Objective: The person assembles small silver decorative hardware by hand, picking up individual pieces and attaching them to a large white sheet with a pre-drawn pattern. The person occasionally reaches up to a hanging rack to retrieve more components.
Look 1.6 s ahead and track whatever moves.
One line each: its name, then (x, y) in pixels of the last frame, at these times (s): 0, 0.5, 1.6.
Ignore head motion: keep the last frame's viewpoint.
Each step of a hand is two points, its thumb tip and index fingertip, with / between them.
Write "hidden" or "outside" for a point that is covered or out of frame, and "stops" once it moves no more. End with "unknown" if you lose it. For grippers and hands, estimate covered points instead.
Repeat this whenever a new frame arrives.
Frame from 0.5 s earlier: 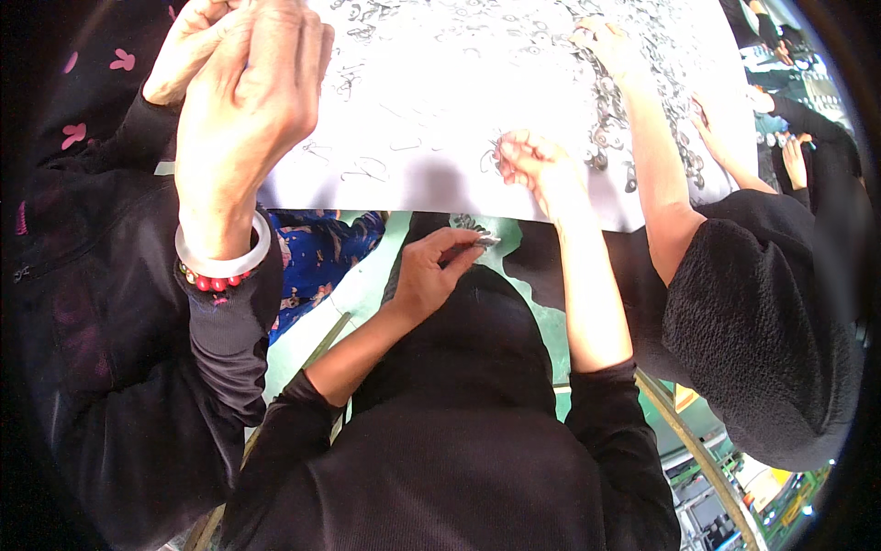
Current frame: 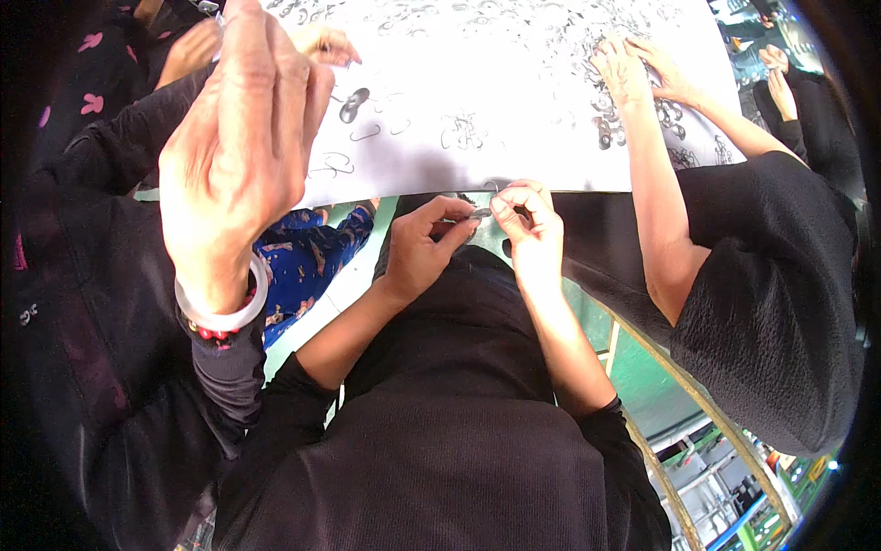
silver metal buckle piece: (480, 212) (511, 222) (458, 250)
small silver metal fitting: hidden (561, 117) (446, 238)
left hand: (471, 222)/(468, 208) (539, 118)/(545, 111) (446, 247)/(456, 209)
right hand: (491, 206)/(497, 203) (521, 236)/(530, 232) (466, 249)/(470, 239)

